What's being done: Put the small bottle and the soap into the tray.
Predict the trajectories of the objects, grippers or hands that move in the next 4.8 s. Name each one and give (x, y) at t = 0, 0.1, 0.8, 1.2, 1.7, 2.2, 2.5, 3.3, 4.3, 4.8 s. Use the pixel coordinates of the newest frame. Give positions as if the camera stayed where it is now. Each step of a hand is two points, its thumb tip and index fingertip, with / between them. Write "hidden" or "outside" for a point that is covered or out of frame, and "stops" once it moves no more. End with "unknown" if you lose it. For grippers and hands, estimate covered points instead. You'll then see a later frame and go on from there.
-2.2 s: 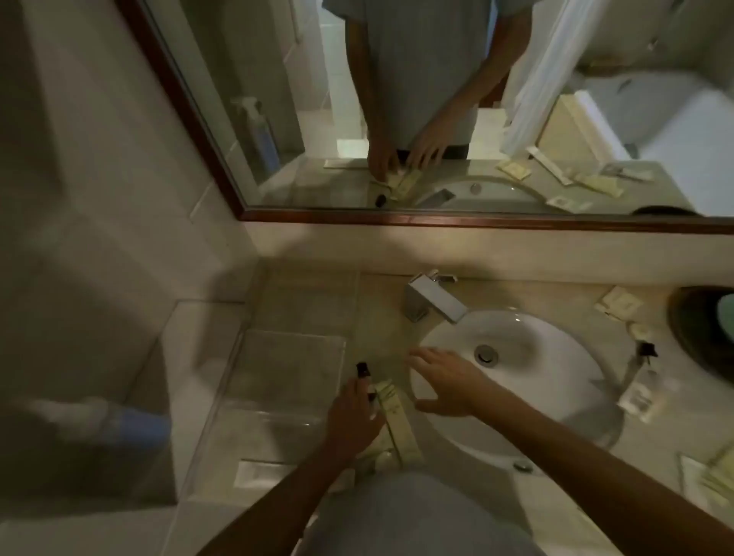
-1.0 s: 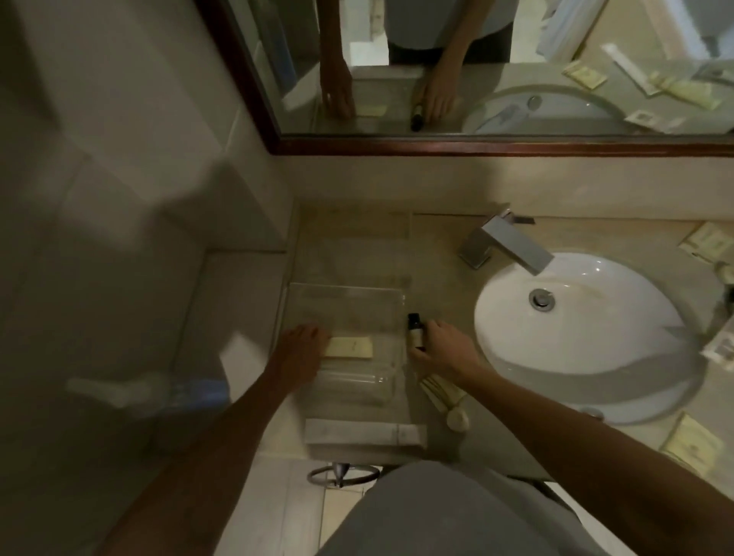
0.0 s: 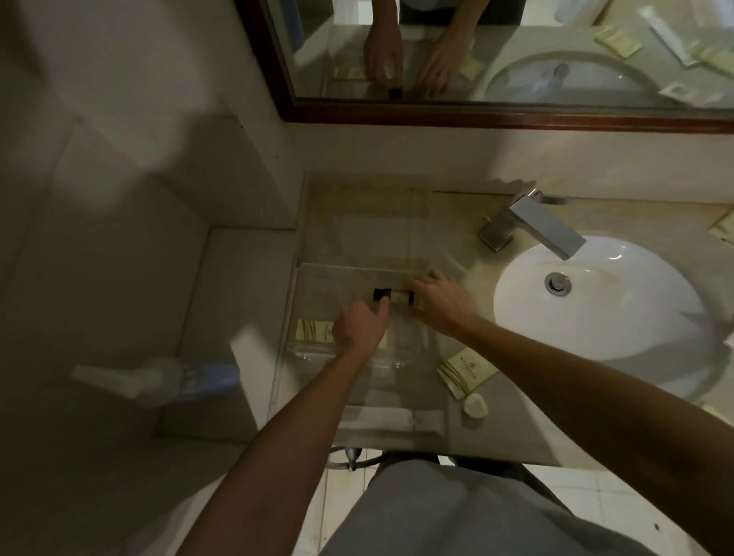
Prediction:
small dark bottle: (393, 296) (393, 294) (404, 288) (403, 283) (395, 287) (397, 284) (401, 285) (394, 283) stops
small round soap: (475, 406) (475, 406) (475, 406) (469, 407) (393, 336) (392, 339) (399, 338) stops
small cream sachet: outside outside outside outside outside outside outside outside outside (621, 333)
long yellow packet: hidden hidden hidden hidden hidden hidden hidden outside outside (648, 363)
left hand: (385, 296)/(366, 316) (396, 290)/(377, 323) (409, 299)/(398, 282) (381, 302)/(399, 284) (373, 291)/(374, 281) (385, 293)/(379, 283) (402, 295)/(398, 279) outside outside (585, 347)/(590, 311)
right hand: (404, 306)/(405, 289) (416, 312)/(414, 290) (488, 407)/(476, 375) (479, 418)/(467, 397) (399, 339)/(382, 322) (404, 346)/(390, 331) (417, 343)/(398, 315) outside outside (655, 382)/(657, 357)

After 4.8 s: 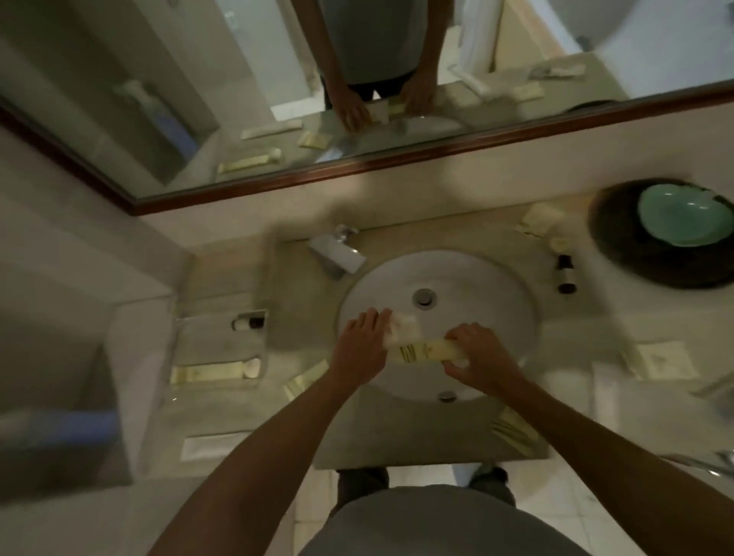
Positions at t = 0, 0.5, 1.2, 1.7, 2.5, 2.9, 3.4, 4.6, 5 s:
small cream sachet: (400, 328) (216, 339) (203, 337) stops
long yellow packet: (430, 351) (275, 362) (201, 355) (208, 354) stops
yellow striped sachet: (306, 379) (306, 379) (306, 379) (306, 379) (306, 379) (299, 392) (253, 372) (215, 365) (208, 365)
left hand: (380, 347)/(386, 315) (195, 365)/(199, 333) (168, 340)/(173, 329) (198, 343)/(202, 336) (192, 348)/(192, 350) (194, 361)/(192, 356) (190, 370)/(194, 367) (224, 362)/(219, 338) (389, 367)/(387, 328)
right hand: (446, 367)/(449, 344) (282, 375)/(291, 353) (210, 359)/(217, 332) (242, 375)/(246, 357) (242, 373)/(245, 357) (286, 383)/(281, 363) (239, 371)/(242, 362) (257, 372)/(259, 354) (445, 369)/(440, 348)

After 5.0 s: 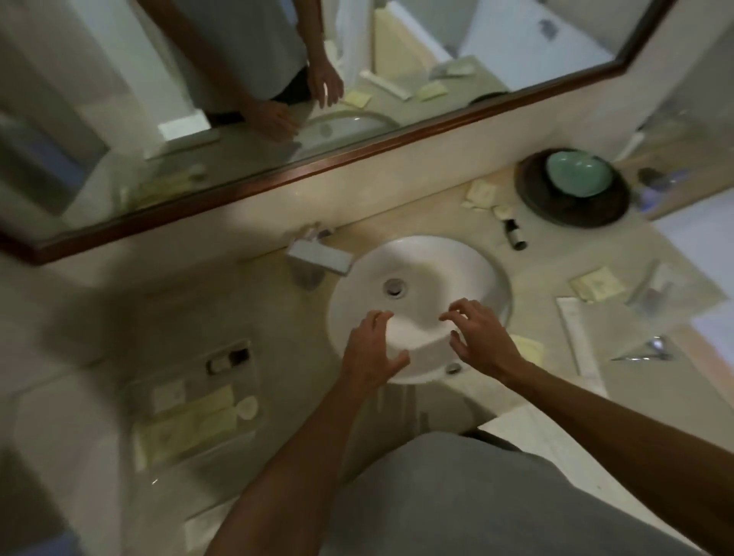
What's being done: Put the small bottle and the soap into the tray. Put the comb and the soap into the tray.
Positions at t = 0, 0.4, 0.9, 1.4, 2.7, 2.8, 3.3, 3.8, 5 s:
small dark bottle: (515, 234) (515, 234) (510, 234) (512, 287) (230, 358) stops
yellow striped sachet: (596, 285) (596, 285) (588, 288) (553, 294) (278, 414) (254, 419) (163, 437) (172, 435) (172, 435)
razor in translucent wrapper: (655, 288) (655, 288) (655, 288) (655, 288) (655, 288) (655, 288) (655, 288) (655, 288) (635, 272)
left hand: (407, 354)/(390, 318) (518, 293)/(510, 263) (534, 253)/(522, 244) (508, 295)/(520, 276) (230, 372)/(232, 370) (208, 380)/(212, 367) (150, 448)/(148, 423) (306, 370)/(300, 333) (524, 337)/(535, 323)
right hand: (456, 340)/(446, 321) (598, 330)/(591, 310) (607, 305)/(599, 267) (561, 305)/(563, 287) (284, 432)/(288, 402) (257, 436)/(264, 406) (159, 465)/(157, 421) (362, 347)/(357, 326) (619, 292)/(628, 274)

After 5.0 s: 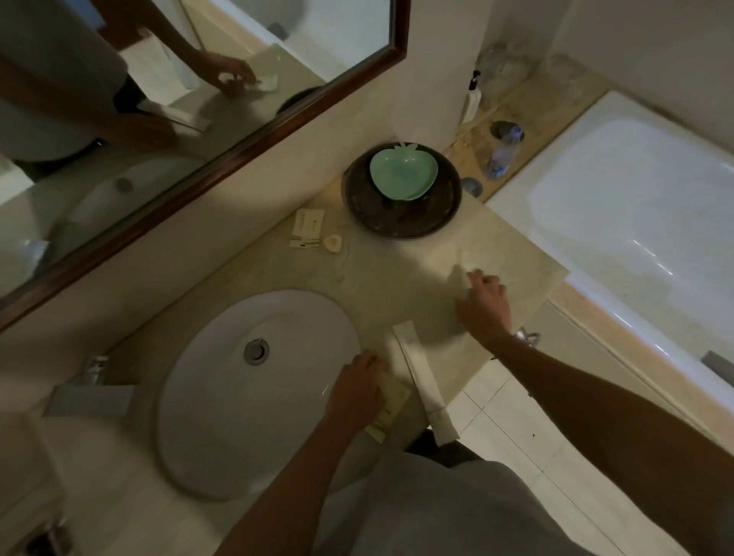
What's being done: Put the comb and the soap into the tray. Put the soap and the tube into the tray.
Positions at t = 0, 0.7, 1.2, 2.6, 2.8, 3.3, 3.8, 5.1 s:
razor in translucent wrapper: (476, 275) (389, 304) (391, 291) outside outside stops
small round soap: (333, 243) (333, 243) (333, 246) outside outside outside hidden outside
left hand: (374, 393)/(385, 370) (370, 327)/(369, 288) (375, 310)/(376, 286) outside outside outside outside (310, 358)/(304, 328)
right hand: (464, 303)/(470, 278) (383, 275)/(383, 256) (348, 256)/(328, 244) outside outside outside outside (394, 394)/(368, 357)

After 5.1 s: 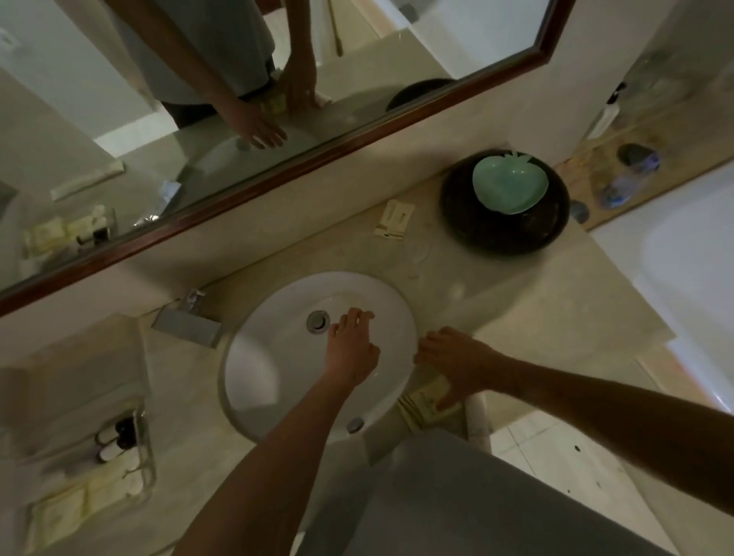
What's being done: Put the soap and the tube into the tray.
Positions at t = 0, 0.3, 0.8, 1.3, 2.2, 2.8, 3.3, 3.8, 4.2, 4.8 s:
yellow striped sachet: (428, 402) (420, 366) (431, 298) (432, 299) (452, 320) (413, 328) (385, 334) (217, 415) (170, 447) (175, 442)
small cream sachet: (395, 219) (395, 219) (402, 217) (429, 267) (460, 282) (461, 315) (385, 331) (174, 434) (93, 483) hidden
long white packet: (478, 422) (478, 422) (478, 422) (478, 422) (478, 422) (473, 394) (443, 390) (260, 436) (227, 454) (52, 492)
long white packet: outside outside outside outside outside outside outside outside outside (166, 536)
left hand: (369, 346)/(371, 316) (376, 317)/(377, 292) (408, 235)/(381, 222) (417, 280)/(411, 253) (438, 282)/(437, 284) (458, 343)/(444, 304) (380, 358)/(368, 322) (181, 463)/(161, 424) (107, 518)/(93, 460) outside
right hand: (441, 406)/(424, 361) (444, 376)/(436, 350) (457, 330)/(456, 298) (471, 332)/(471, 308) (499, 382)/(495, 362) (462, 393)/(480, 378) (449, 399)/(453, 394) (256, 451)/(247, 440) (223, 468)/(217, 456) (137, 498)/(132, 474)

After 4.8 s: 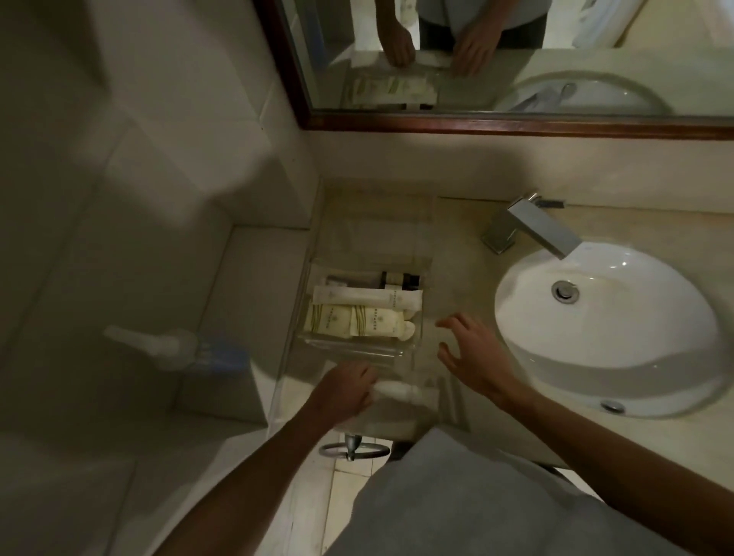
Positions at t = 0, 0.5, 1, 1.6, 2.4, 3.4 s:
clear plastic tray: (364, 308) (364, 308) (364, 308) (364, 308) (366, 299) (372, 249)
long white packet: (384, 389) (376, 323) (363, 327) (364, 330) (365, 315) (365, 315)
left hand: (366, 394)/(370, 383) (354, 337)/(357, 305) (349, 322)/(344, 287) (358, 335)/(334, 291) (351, 343)/(346, 278) (342, 288)/(343, 269)
right hand: (439, 345)/(437, 323) (426, 326)/(429, 307) (366, 323)/(393, 291) (375, 336)/(402, 304) (396, 343)/(407, 279) (409, 290)/(410, 265)

